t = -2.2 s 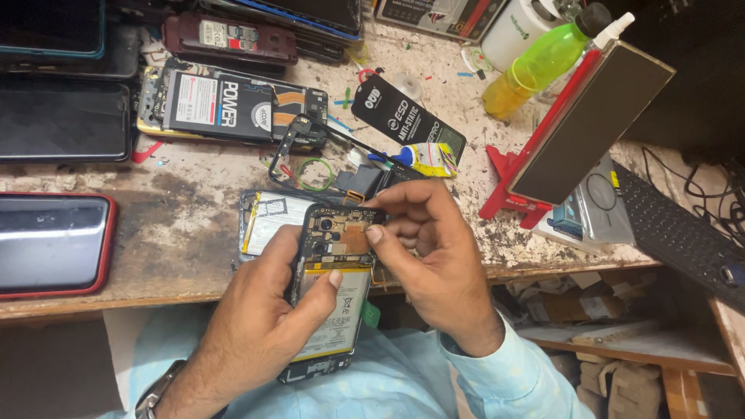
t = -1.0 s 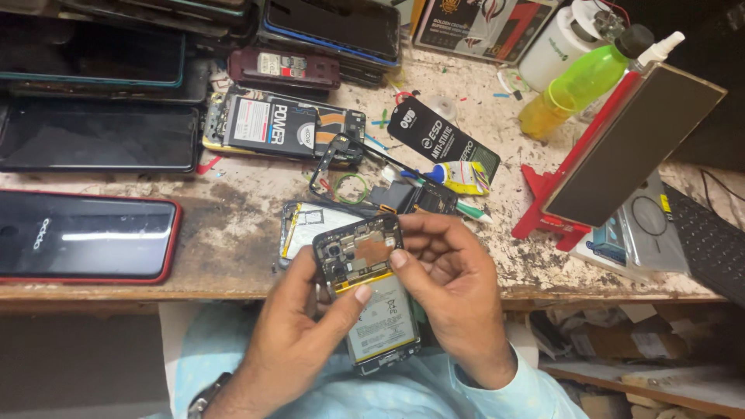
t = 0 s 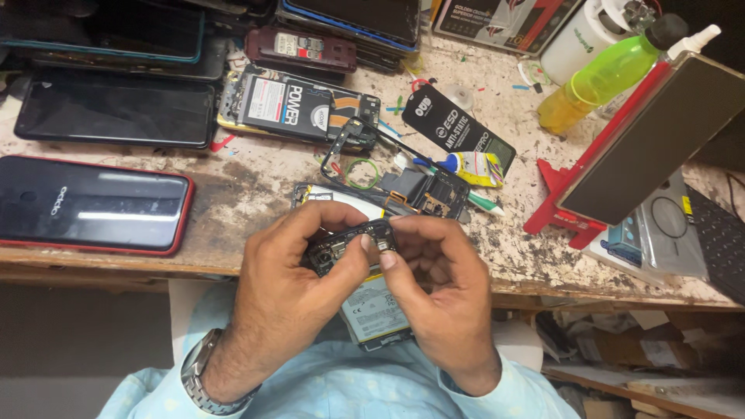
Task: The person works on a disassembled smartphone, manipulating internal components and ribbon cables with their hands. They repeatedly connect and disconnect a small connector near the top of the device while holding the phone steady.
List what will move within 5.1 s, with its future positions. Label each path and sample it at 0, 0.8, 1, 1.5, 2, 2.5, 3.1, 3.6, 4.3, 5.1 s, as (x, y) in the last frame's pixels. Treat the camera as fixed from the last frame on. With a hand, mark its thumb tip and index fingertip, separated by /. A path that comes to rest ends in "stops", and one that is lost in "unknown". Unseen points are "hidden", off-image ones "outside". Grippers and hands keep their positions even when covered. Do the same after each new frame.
right hand: (385, 258)/(396, 225) (376, 253)/(391, 229) (375, 250)/(389, 227) (375, 251)/(392, 231) (372, 251)/(384, 227) (370, 250)/(380, 225) (368, 250)/(378, 226) stops

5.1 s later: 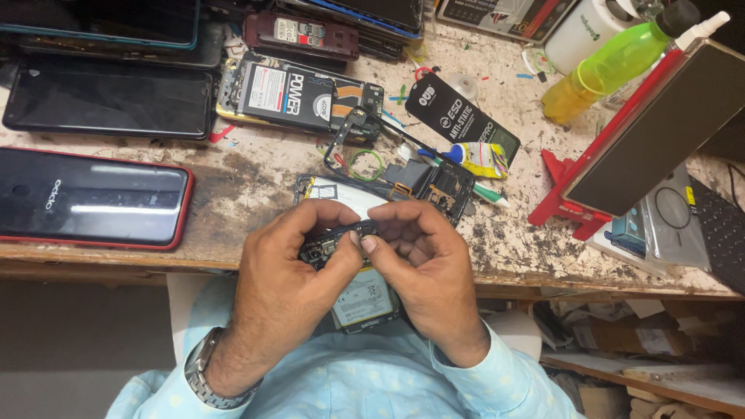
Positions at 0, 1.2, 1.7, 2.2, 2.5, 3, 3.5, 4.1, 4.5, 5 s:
left hand: (354, 240)/(348, 221) (346, 252)/(349, 206) (342, 251)/(346, 205) (343, 255)/(344, 205) stops
right hand: (369, 244)/(375, 214) (372, 244)/(378, 228) (370, 239)/(380, 208) (367, 241)/(383, 213) (362, 248)/(380, 214) (363, 241)/(377, 216) (365, 241)/(378, 216) (363, 247)/(359, 232) (368, 245)/(365, 234) (371, 245)/(381, 225)

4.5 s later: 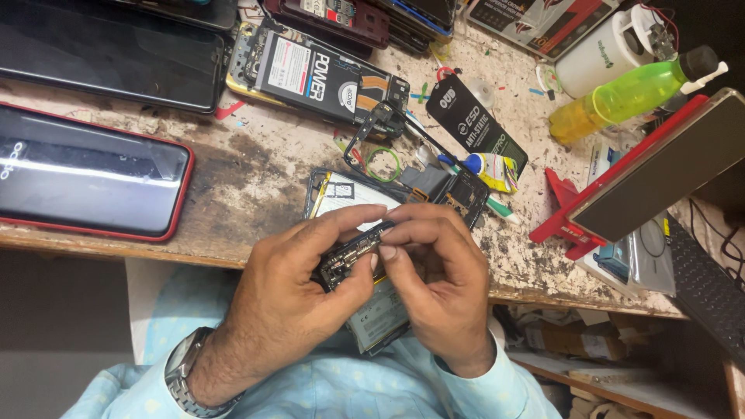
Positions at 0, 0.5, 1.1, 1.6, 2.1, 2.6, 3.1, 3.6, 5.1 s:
disassembled smartphone with copper-shielded board: (368, 285) (367, 285) (369, 285) (372, 272) (372, 270) (373, 274) (372, 276) (373, 276) (367, 281)
silver phone battery with yellow edges and green pull tab: (377, 310) (377, 309) (377, 309) (385, 295) (381, 294) (380, 299) (380, 299) (381, 299) (378, 305)
left hand: (368, 262)/(377, 207) (371, 264)/(377, 209) (372, 263)/(379, 208) (367, 241)/(371, 204) (371, 237)/(367, 216) (375, 238)/(365, 219) (377, 241)/(367, 222) (372, 237)/(366, 223) (370, 250)/(373, 221)
right hand: (390, 248)/(389, 238) (391, 249)/(406, 229) (390, 245)/(406, 224) (387, 246)/(403, 215) (384, 248)/(396, 222) (383, 244)/(396, 223) (382, 241)/(396, 225) (383, 242)/(397, 226) (381, 241)/(394, 219)

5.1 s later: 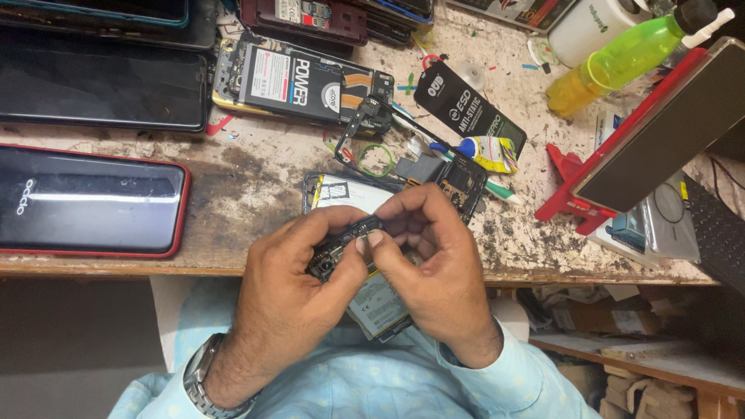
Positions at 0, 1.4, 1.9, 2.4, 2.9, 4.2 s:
disassembled smartphone with copper-shielded board: (361, 277) (393, 264) (382, 255) (383, 261) (387, 263) (385, 267)
silver phone battery with yellow edges and green pull tab: (374, 300) (407, 292) (396, 282) (399, 289) (404, 291) (403, 295)
left hand: (359, 246)/(361, 217) (375, 259)/(369, 215) (364, 253)/(351, 210) (370, 267)/(350, 229) (371, 273)/(351, 235) (362, 269)/(345, 220)
right hand: (373, 237)/(385, 214) (428, 261)/(416, 227) (426, 278)/(423, 223) (432, 253)/(436, 238) (437, 247)/(445, 238) (426, 284)/(451, 265)

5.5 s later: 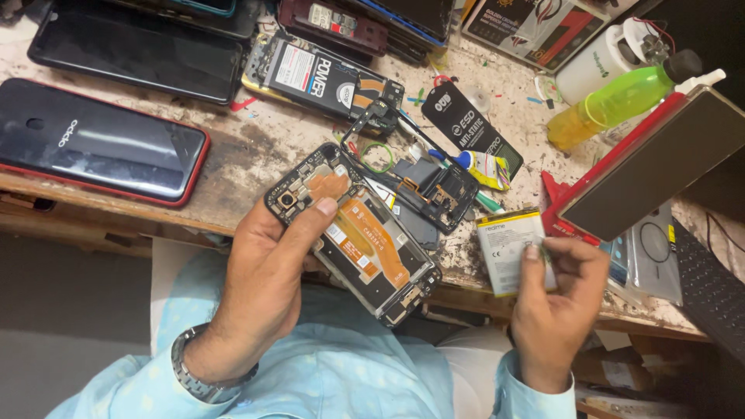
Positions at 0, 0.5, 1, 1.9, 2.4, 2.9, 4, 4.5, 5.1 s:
silver phone battery with yellow edges and green pull tab: (516, 253) (498, 248) (490, 259) stops
left hand: (324, 206)/(336, 181) (343, 239)/(338, 184) (337, 245)/(334, 187) (348, 253)/(343, 198) (348, 252)/(343, 197) (351, 252)/(344, 199) (345, 253)/(342, 198) (343, 255)/(337, 201) (346, 256)/(336, 200)
right hand: (530, 249)/(554, 242) (511, 242)/(522, 239) (514, 250)/(516, 245) (419, 273)/(426, 252) (415, 272)/(416, 251) (416, 264)/(422, 249) (412, 264)/(418, 252) (409, 264)/(415, 242) (404, 259)/(412, 250)

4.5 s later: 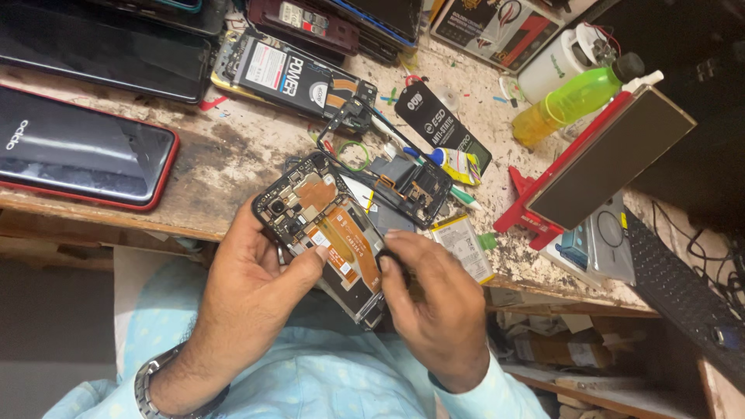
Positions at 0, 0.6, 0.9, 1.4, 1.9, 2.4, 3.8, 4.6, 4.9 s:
disassembled smartphone with copper-shielded board: (328, 236) (328, 236) (328, 236) (325, 240) (324, 242) (325, 237) (337, 243) stops
left hand: (320, 253)/(311, 199) (322, 254)/(311, 197) (320, 251)/(309, 198) (317, 257)/(301, 200) (313, 254)/(302, 200) (316, 251)/(303, 199) (331, 259)/(321, 205) stops
right hand: (386, 258)/(391, 236) (380, 254)/(387, 245) (373, 253)/(386, 230) (389, 250)/(390, 237) (394, 270)/(396, 250) (390, 266)/(397, 246) (388, 258)/(394, 241) (395, 256)/(403, 251) (394, 250)/(401, 241)

